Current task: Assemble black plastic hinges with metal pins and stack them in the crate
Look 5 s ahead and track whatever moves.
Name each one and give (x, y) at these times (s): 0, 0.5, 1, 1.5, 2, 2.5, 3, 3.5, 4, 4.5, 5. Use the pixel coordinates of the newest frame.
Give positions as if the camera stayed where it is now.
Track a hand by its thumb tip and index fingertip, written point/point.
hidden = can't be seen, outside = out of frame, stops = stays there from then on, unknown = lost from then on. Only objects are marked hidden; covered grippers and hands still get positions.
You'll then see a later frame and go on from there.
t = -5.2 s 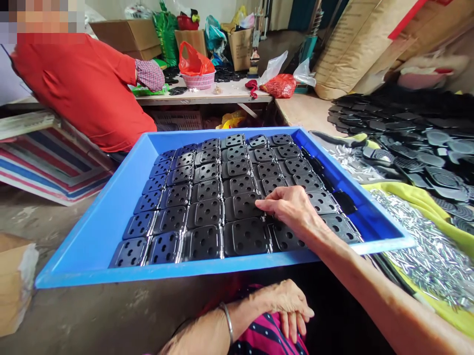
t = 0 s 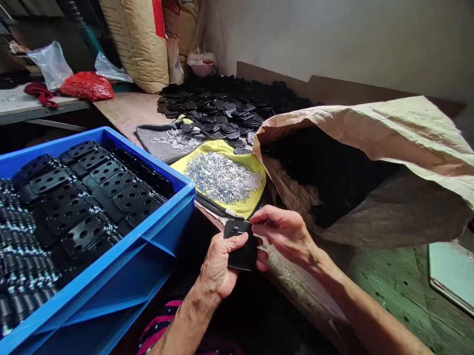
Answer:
black plastic hinge plate: (240, 244) (229, 242) (223, 248) (228, 252) (226, 259) (226, 253) (226, 249) (228, 250) (221, 246) hidden hidden
black perforated hinge plate: (243, 247) (227, 244) (221, 249) (227, 254) (224, 260) (224, 255) (225, 251) (225, 250) (216, 247) hidden hidden
small metal pin: hidden hidden (230, 221) (234, 229) (229, 231) hidden hidden hidden hidden hidden hidden
left hand: (250, 231)/(253, 229) (233, 234)/(232, 228) (226, 247)/(227, 236) (234, 256)/(235, 242) (230, 266)/(234, 250) (229, 235)/(231, 242) (229, 239)/(232, 238) (231, 244)/(232, 242) (223, 239)/(223, 239) (227, 241)/(233, 245) (226, 243)/(232, 245)
right hand: (255, 222)/(253, 222) (255, 190)/(254, 190) (236, 224)/(234, 222) (237, 230)/(239, 233) (233, 236)/(231, 233) (224, 249)/(221, 229) (227, 238)/(226, 232) (239, 212)/(240, 216) (246, 204)/(247, 209) (244, 220)/(246, 220) (241, 223)/(241, 226)

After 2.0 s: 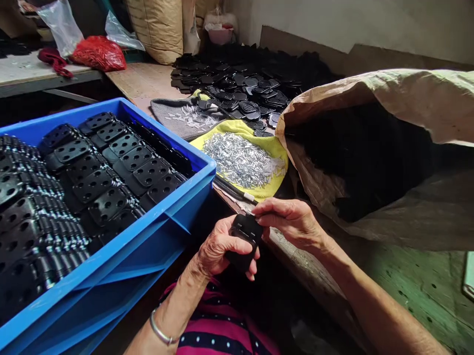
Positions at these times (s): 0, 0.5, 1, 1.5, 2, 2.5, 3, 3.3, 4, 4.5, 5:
black plastic hinge plate: (244, 242) (242, 235) (243, 232) (243, 232) (234, 228) hidden hidden hidden (234, 236) (227, 246) (225, 251)
black perforated hinge plate: (244, 243) (243, 237) (244, 233) (244, 233) (235, 229) hidden hidden hidden (234, 238) (227, 248) (225, 252)
small metal pin: hidden hidden hidden hidden hidden hidden hidden hidden (257, 188) (244, 231) (232, 232)
left hand: (251, 249)/(255, 234) (250, 219)/(251, 226) (250, 223)/(251, 222) (251, 227)/(250, 226) (243, 222)/(241, 222) (245, 224)/(250, 229) (244, 226)/(249, 229) (245, 225)/(251, 228) (229, 214)/(242, 223) (218, 219)/(241, 233) (217, 225)/(230, 235)
right hand: (257, 220)/(254, 217) (244, 232)/(241, 212) (248, 222)/(245, 215) (260, 197)/(260, 200) (266, 189)/(267, 194) (269, 205)/(269, 205) (263, 208)/(263, 210) (268, 214)/(257, 219) (261, 187)/(263, 194) (247, 235)/(250, 231) (235, 233)/(239, 235)

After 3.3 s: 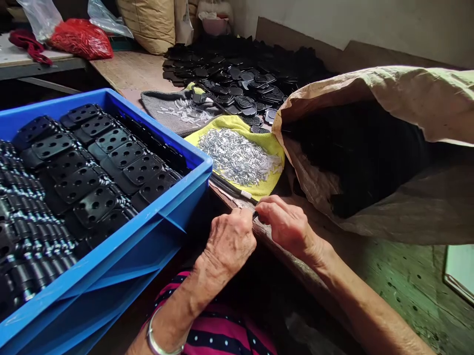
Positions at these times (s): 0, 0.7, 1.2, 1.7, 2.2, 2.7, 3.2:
black plastic hinge plate: hidden (232, 236) (225, 245) (222, 251) (223, 251) (220, 263) (215, 265)
black perforated hinge plate: hidden (232, 238) (225, 247) (222, 252) (222, 252) (220, 264) (215, 266)
small metal pin: hidden (254, 186) (243, 230) (230, 231) (232, 235) (230, 246) (230, 245)
left hand: (242, 224)/(249, 226) (227, 213)/(240, 222) (215, 218)/(239, 232) (214, 224)/(228, 233) (212, 225)/(224, 234) (212, 234)/(228, 251) (208, 235)/(228, 251)
right hand: (267, 213)/(256, 217) (259, 185)/(261, 192) (246, 234)/(248, 230) (233, 232)/(237, 234) (235, 237)/(238, 241) (228, 248)/(235, 257) (229, 244)/(234, 248)

